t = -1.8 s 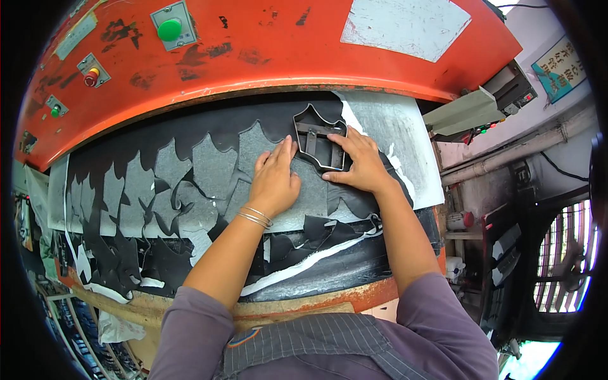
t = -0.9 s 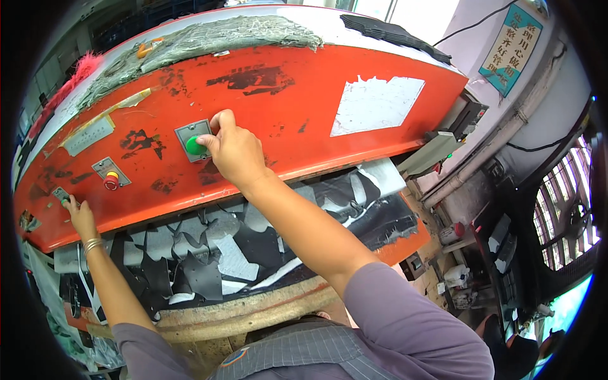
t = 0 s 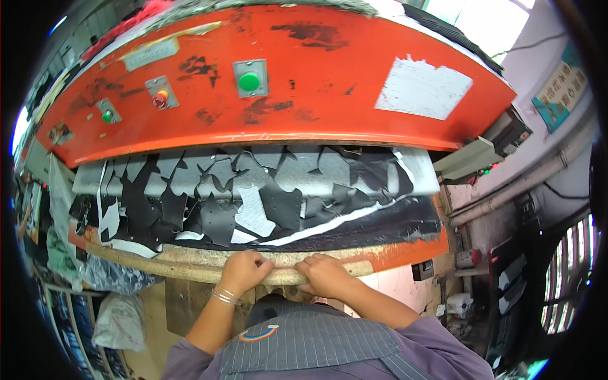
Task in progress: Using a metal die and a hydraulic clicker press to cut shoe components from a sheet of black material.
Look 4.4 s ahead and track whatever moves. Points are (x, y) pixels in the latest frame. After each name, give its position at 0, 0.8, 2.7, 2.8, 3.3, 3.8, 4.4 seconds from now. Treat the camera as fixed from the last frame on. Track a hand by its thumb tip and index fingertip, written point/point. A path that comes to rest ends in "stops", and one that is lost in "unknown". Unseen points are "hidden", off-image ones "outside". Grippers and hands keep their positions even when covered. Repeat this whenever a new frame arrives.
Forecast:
shield-shaped metal cutting die: hidden (370, 162) (319, 249) stops
sliding press table with white cutting board: (255, 204) (235, 209) stops
stack of black cut pieces: hidden (151, 205) (106, 228) (116, 223) (87, 222) (118, 223) (168, 269)
black shield-shaped cut piece: hidden (317, 218) (248, 223) (258, 215) (278, 216) (274, 219) (199, 261)
left hand: (271, 263)/(264, 255) (307, 226)/(311, 217) (116, 223)/(114, 222) (121, 226)/(114, 222) (101, 226)/(104, 219) (133, 233)/(129, 227) (188, 274)/(185, 264)
right hand: (303, 286)/(300, 269) (367, 162)/(362, 145) (259, 227)/(266, 219) (265, 222)/(270, 216) (287, 219)/(297, 219) (277, 226)/(286, 223) (207, 256)/(199, 251)

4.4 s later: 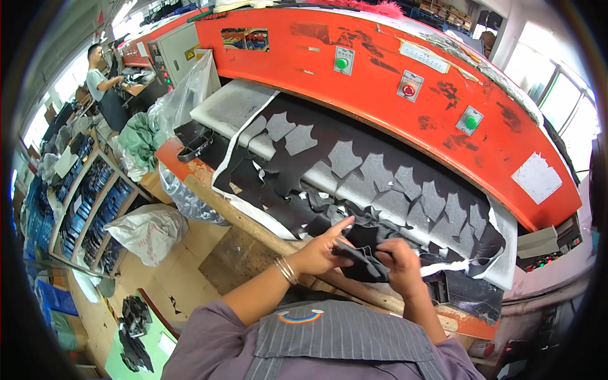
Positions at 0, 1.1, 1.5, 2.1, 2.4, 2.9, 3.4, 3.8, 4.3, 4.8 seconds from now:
shield-shaped metal cutting die: (436, 288) (436, 288) (436, 288) (436, 288) (436, 288) (439, 298) (443, 310) (445, 319) (315, 140) (276, 118)
large black material sheet: (372, 145) (372, 145) (358, 134) (379, 153) (391, 167) (383, 179) (371, 168) (352, 158) stops
stack of black cut pieces: (359, 256) outside hidden hidden hidden hidden hidden hidden hidden hidden
left hand: (348, 265)/(354, 255) outside (172, 332)/(170, 328) (317, 133)/(305, 130) (311, 139)/(298, 143) (301, 161)/(300, 146) (318, 240)/(322, 227) (273, 128)/(274, 124) (260, 125)/(268, 116) (257, 125)/(260, 107)
right hand: (380, 257)/(381, 251) (431, 187)/(433, 175) (484, 222)/(492, 223) (480, 244)/(484, 241) (486, 259)/(489, 256) (469, 286)/(476, 286) (419, 289)/(442, 264) (433, 339)/(464, 312) (312, 165)/(321, 127) (292, 126)/(273, 107)

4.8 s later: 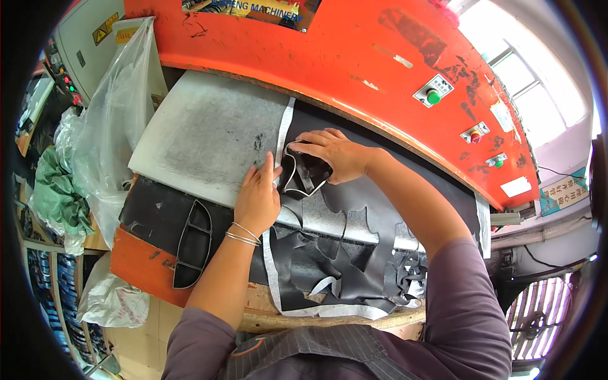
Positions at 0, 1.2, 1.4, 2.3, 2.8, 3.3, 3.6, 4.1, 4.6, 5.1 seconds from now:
shield-shaped metal cutting die: (306, 170) (327, 158) (324, 156) (332, 163) (331, 167) hidden hidden hidden (342, 166) (335, 247)
sliding press table with white cutting board: (328, 236) (328, 236) (328, 236) (328, 236) (328, 236) (328, 236) (328, 236) (348, 220) (345, 232) (345, 232)
left hand: (271, 187)/(269, 152) (275, 176)/(284, 152) (274, 173)/(282, 151) (296, 185)/(301, 154) (291, 178)/(292, 148) (472, 183)/(455, 185) (392, 252)/(372, 256) (325, 304)/(315, 306) (330, 244)/(332, 237) (309, 250)/(304, 243)
right hand: (334, 178)/(292, 149) (342, 189)/(347, 174) (339, 197)/(345, 176) (334, 205)/(350, 184) (352, 214)/(376, 181) (527, 200)/(528, 203) (515, 220)/(518, 214) (379, 263)/(388, 230) (335, 195)/(343, 165) (338, 274)/(337, 250)

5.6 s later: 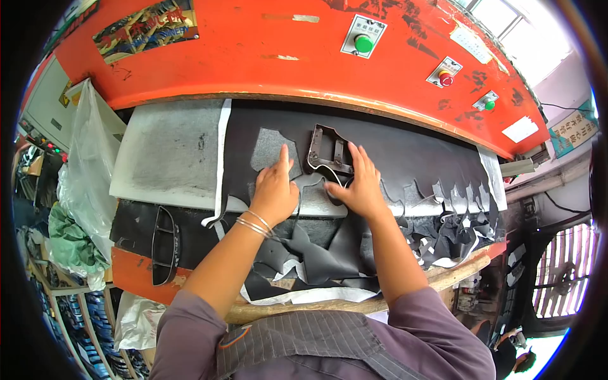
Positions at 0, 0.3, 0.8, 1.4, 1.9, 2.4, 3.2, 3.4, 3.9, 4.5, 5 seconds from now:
shield-shaped metal cutting die: (330, 153) (334, 155) (332, 156) hidden hidden (339, 156) (350, 172) (362, 142) (366, 144) (366, 142) (377, 162)
sliding press table with white cutting board: (318, 218) (318, 218) (318, 218) (318, 218) (339, 213) (340, 213) (338, 220) stops
left hand: (293, 186)/(286, 149) (297, 184)/(293, 148) (293, 174)/(286, 142) (423, 172)/(391, 191) (319, 306)/(309, 309) (315, 282)/(310, 281) (323, 258)/(314, 257) (324, 260)/(307, 222) (335, 175)/(327, 137) (335, 176)/(332, 140) (336, 160)/(321, 133)
right hand: (331, 187)/(352, 152) (339, 195)/(361, 155) (337, 191)/(358, 150) (541, 178)/(550, 178) (352, 313)/(355, 301) (343, 233)/(345, 197) (347, 200)/(348, 184) (360, 165)/(361, 153) (369, 186)/(387, 154) (369, 185)/(388, 157) (452, 161)/(474, 139)

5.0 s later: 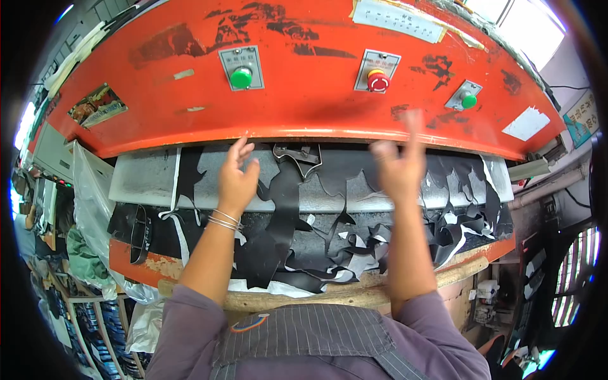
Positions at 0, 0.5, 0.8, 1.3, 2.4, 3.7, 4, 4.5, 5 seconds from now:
shield-shaped metal cutting die: (298, 157) (298, 157) (298, 157) (298, 157) (344, 142) (344, 159) (347, 156) (340, 154) (342, 152)
sliding press table with white cutting board: (309, 215) (309, 215) (318, 223) (317, 215) stops
left hand: (256, 158)/(245, 137) (271, 206)/(262, 219) (304, 313)/(299, 311) (299, 302)/(294, 301) (294, 204)/(281, 170) (300, 162)/(292, 132) (306, 167)/(297, 137) (312, 179)/(308, 149) (312, 179)/(313, 147)
right hand: (378, 143)/(415, 114) (449, 146)/(462, 132) (327, 330)/(323, 308) (308, 260)/(313, 236) (332, 163)/(346, 150) (334, 143)/(326, 139) (367, 153)/(370, 153) (359, 176)/(373, 144) (366, 171)/(368, 149)

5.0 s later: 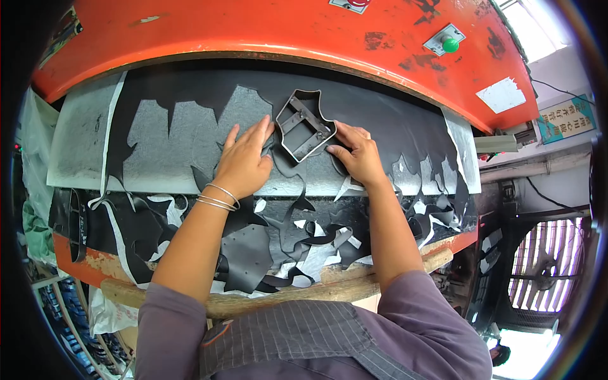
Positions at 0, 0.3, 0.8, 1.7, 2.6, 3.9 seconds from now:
shield-shaped metal cutting die: (304, 125) (306, 126) (305, 130) hidden (295, 126) (347, 129)
sliding press table with white cutting board: (271, 199) (271, 199) (271, 199) (276, 199) (295, 201) (295, 201)
left hand: (263, 158)/(266, 117) (263, 159)/(265, 120) (259, 154)/(253, 115) (291, 314)/(288, 309) (256, 178)/(260, 162) (321, 159)/(314, 122)
right hand: (330, 150)/(335, 124) (323, 154)/(336, 122) (343, 142)/(362, 113) (297, 318)/(298, 305) (280, 153)/(297, 113) (364, 155)/(376, 121)

